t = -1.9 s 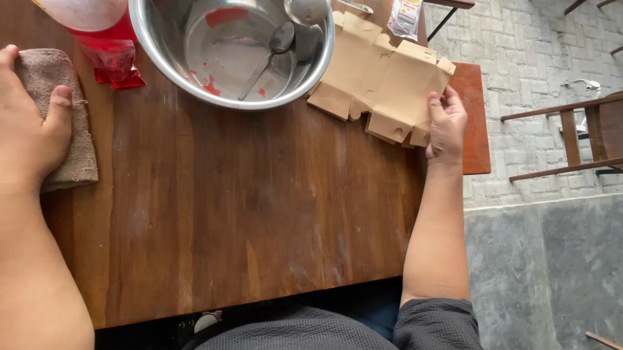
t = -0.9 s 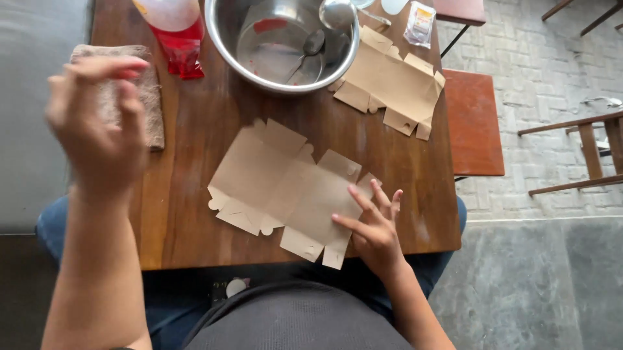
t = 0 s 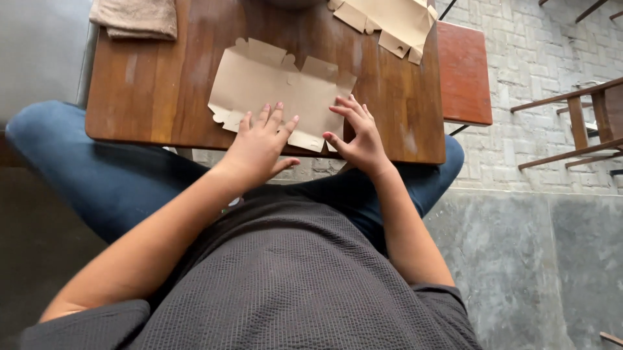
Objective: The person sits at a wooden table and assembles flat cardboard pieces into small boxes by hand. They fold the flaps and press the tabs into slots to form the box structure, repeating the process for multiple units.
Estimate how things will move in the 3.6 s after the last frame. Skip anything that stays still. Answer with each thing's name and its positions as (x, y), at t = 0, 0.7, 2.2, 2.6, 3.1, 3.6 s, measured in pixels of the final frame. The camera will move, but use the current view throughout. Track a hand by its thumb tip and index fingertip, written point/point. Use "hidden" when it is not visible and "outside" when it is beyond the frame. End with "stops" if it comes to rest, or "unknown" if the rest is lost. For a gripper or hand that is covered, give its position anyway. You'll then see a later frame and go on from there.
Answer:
flat brown cardboard box blank: (280, 95) (254, 108) (254, 129) (280, 135) (281, 135) (297, 134)
left hand: (299, 163)/(296, 119) (300, 146)/(284, 157) (309, 134)/(306, 106) (330, 140)/(308, 97) (312, 125)/(301, 89) (303, 110)/(294, 70)
right hand: (322, 135)/(331, 108) (317, 135)/(318, 140) (322, 116)/(322, 101) (322, 87)/(321, 71) (315, 95)/(324, 79) (309, 77)/(310, 79)

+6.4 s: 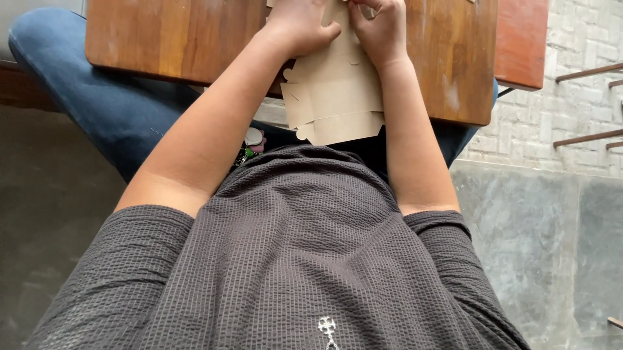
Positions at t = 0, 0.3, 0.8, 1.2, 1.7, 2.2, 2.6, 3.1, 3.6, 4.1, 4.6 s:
left hand: (336, 24)/(327, 6) (338, 27)/outside (342, 24)/outside (338, 30)/outside (337, 26)/outside (338, 27)/outside (335, 29)/(340, 10) (335, 30)/(339, 9) (341, 30)/(343, 3) (343, 28)/outside (344, 26)/outside
right hand: outside/(348, 3) (357, 16)/(352, 4) (360, 14)/outside (358, 21)/outside (353, 14)/outside (355, 15)/(350, 2) (351, 19)/outside (350, 17)/outside (354, 10)/(349, 6) (349, 13)/outside (339, 19)/outside

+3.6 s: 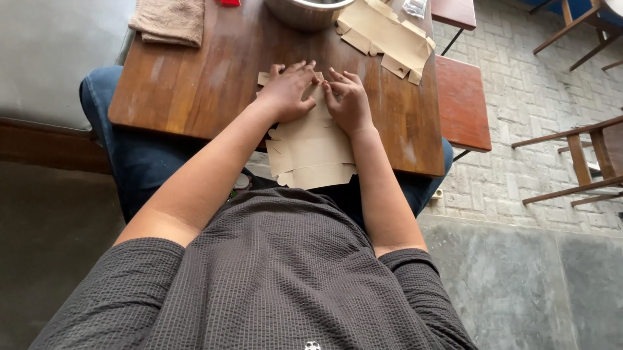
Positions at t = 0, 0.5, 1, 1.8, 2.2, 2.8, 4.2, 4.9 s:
right hand: (325, 87)/(322, 84) (321, 89)/(319, 71) (313, 92)/(338, 55) (315, 89)/(322, 79) (315, 89)/(320, 76) (322, 87)/(327, 88) (310, 87)/(321, 73) (314, 88)/(325, 79)

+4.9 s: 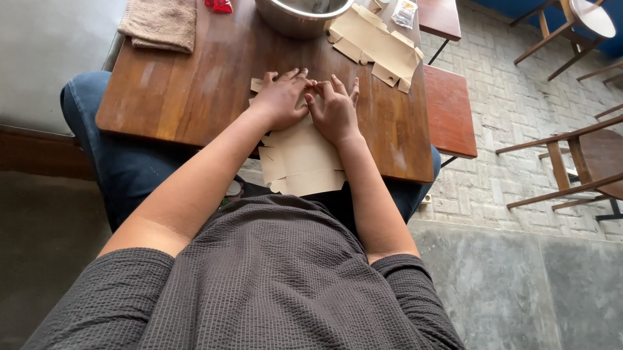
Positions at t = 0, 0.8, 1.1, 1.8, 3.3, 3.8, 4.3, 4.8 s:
flat brown cardboard box blank: (301, 138) (300, 140) (300, 138) (302, 138) (299, 139) (299, 138) (301, 138) (293, 109)
left hand: (307, 107)/(307, 86) (307, 107)/(306, 89) (306, 107)/(307, 88) (307, 107)/(305, 87) (307, 106)/(308, 87) (306, 106)/(308, 87) (308, 102)/(307, 82) (310, 69)/(304, 48)
right hand: (306, 95)/(316, 87) (308, 96)/(317, 90) (306, 95)/(315, 82) (315, 96)/(317, 85) (311, 93)/(320, 92) (307, 95)/(316, 87) (310, 93)/(317, 80) (318, 68)/(318, 47)

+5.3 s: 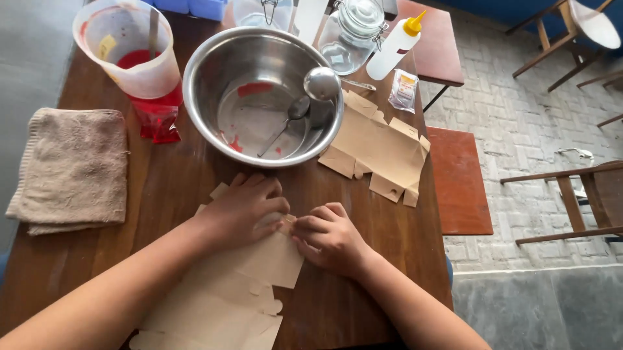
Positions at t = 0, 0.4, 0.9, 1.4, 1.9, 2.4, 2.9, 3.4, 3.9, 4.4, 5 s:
flat brown cardboard box blank: (229, 272) (236, 255) (235, 252) (220, 263) stops
right hand: (294, 236)/(294, 235) (292, 220)/(298, 222) (288, 229)/(292, 231) (286, 231)/(289, 232) (290, 216)/(298, 225) (288, 227)/(291, 232) (286, 233)/(291, 239) (286, 232)/(292, 239) (288, 226)/(293, 231) (290, 217)/(294, 224) (285, 236)/(290, 241)

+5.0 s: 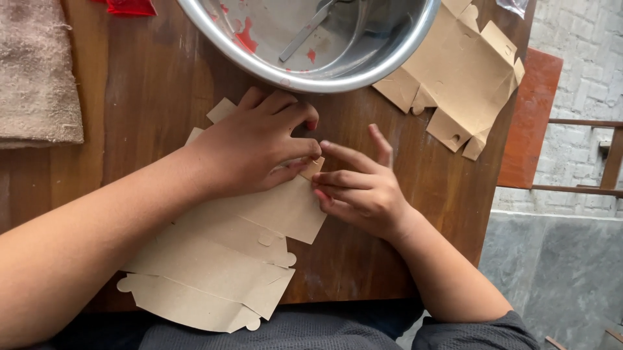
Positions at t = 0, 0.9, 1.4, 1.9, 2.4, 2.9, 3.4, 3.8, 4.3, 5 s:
left hand: (308, 160)/(306, 154) (308, 158)/(310, 151) (309, 159)/(308, 153) (311, 160)/(310, 152) (310, 161)/(311, 154) (309, 159)/(309, 152) (309, 160)/(309, 152) (308, 160)/(309, 152) (307, 160)/(310, 151) (304, 167)/(311, 139)
right hand: (315, 187)/(320, 193) (319, 169)/(326, 180) (324, 164)/(327, 171) (315, 185)/(319, 191) (318, 172)/(321, 180) (323, 173)/(325, 176) (315, 183)/(321, 191) (313, 184)/(319, 189) (315, 184)/(323, 188) (325, 166)/(326, 170)

